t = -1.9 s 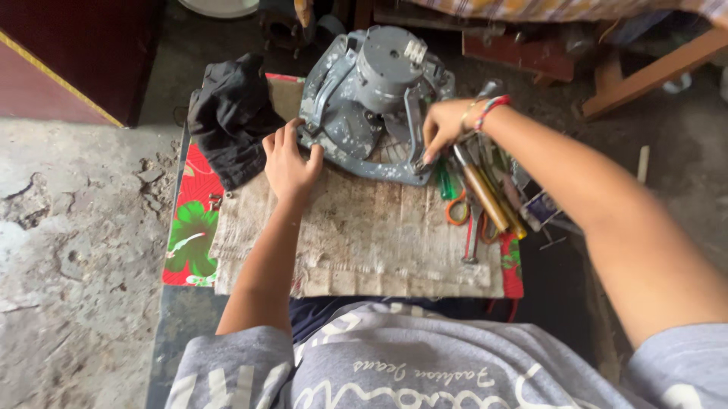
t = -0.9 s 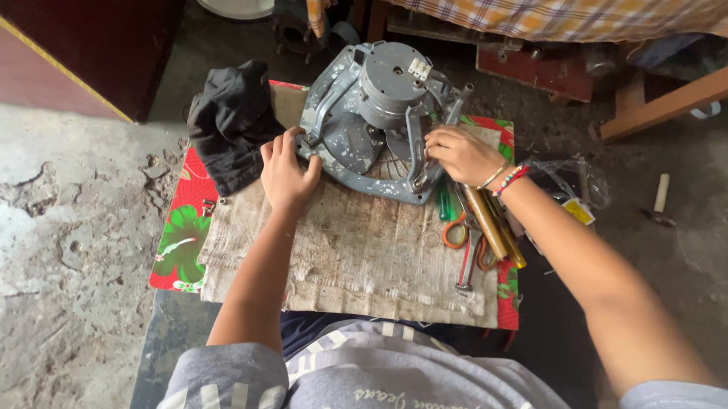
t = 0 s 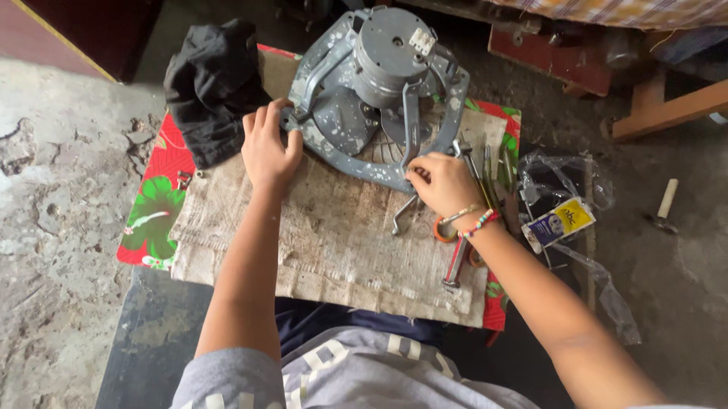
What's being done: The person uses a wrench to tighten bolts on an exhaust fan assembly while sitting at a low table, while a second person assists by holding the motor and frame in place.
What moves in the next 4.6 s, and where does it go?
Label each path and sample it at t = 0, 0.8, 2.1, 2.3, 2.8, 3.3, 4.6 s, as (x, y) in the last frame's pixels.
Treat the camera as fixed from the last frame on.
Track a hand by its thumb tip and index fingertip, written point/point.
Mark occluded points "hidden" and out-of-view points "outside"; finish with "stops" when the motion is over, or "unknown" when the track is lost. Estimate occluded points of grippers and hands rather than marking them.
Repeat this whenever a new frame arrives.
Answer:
left hand: (297, 135)/(290, 107) (297, 133)/(290, 107) (300, 114)/(287, 108) (305, 122)/(287, 113) stops
right hand: (409, 176)/(411, 170) (417, 175)/(414, 165) (414, 167)/(418, 160) stops

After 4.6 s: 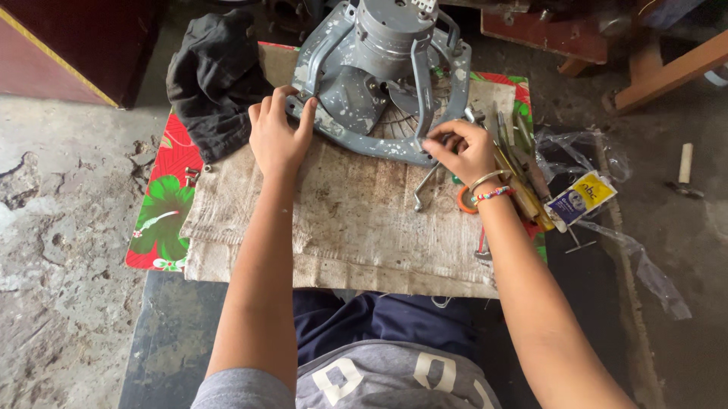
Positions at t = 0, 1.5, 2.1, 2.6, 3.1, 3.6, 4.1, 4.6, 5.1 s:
right hand: (429, 144)/(432, 139) (426, 142)/(440, 146) (430, 141)/(435, 138) (438, 139)/(437, 134) (426, 145)/(436, 137) (433, 139)/(436, 133) (436, 145)/(433, 135) (434, 142)/(439, 134) (451, 141)/(444, 141)

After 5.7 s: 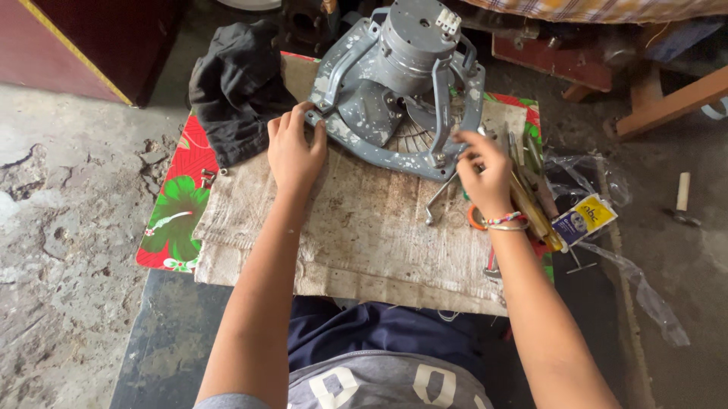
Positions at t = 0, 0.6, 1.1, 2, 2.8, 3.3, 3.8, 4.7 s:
right hand: (467, 157)/(459, 136) (457, 155)/(459, 157) (465, 155)/(456, 144) (442, 161)/(447, 150) (439, 162)/(442, 154) (449, 158)/(452, 159) (448, 158)/(450, 151) (446, 159)/(449, 153)

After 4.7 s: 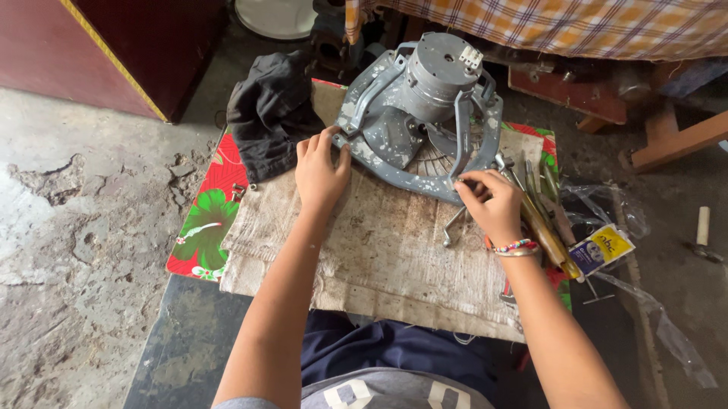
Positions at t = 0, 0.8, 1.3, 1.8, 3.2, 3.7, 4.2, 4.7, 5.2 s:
right hand: (462, 184)/(465, 178) (465, 182)/(464, 175) (462, 184)/(464, 177) (458, 184)/(467, 181) (458, 188)/(468, 186) (464, 184)/(477, 191) (460, 186)/(467, 183) (457, 186)/(458, 180) (460, 184)/(460, 177)

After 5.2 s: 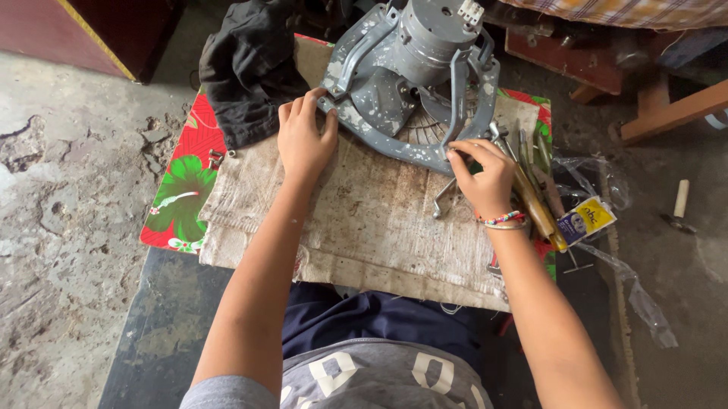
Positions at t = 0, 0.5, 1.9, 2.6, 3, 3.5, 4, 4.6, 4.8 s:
right hand: (453, 151)/(454, 143) (465, 150)/(463, 138) (470, 153)/(462, 147) (471, 157)/(463, 150) (452, 153)/(460, 149) (468, 155)/(464, 153) (471, 157)/(462, 148) (466, 153)/(462, 143) (464, 153)/(461, 152)

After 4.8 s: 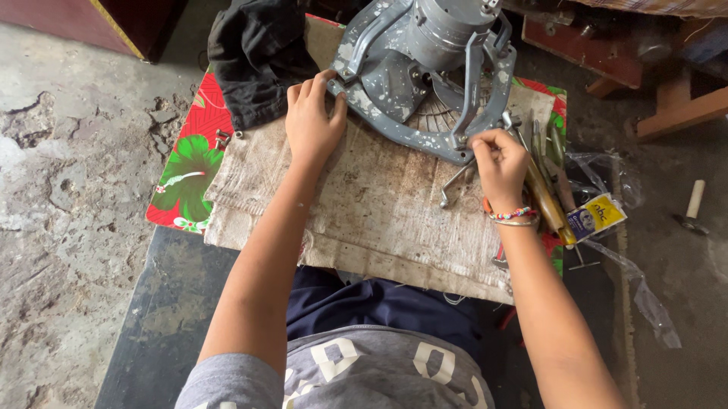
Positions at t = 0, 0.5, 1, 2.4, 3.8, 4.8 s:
right hand: (475, 140)/(473, 139) (472, 136)/(472, 132) (467, 137)/(470, 130) (478, 136)/(476, 130) (461, 141)/(468, 136) (458, 133)/(467, 134)

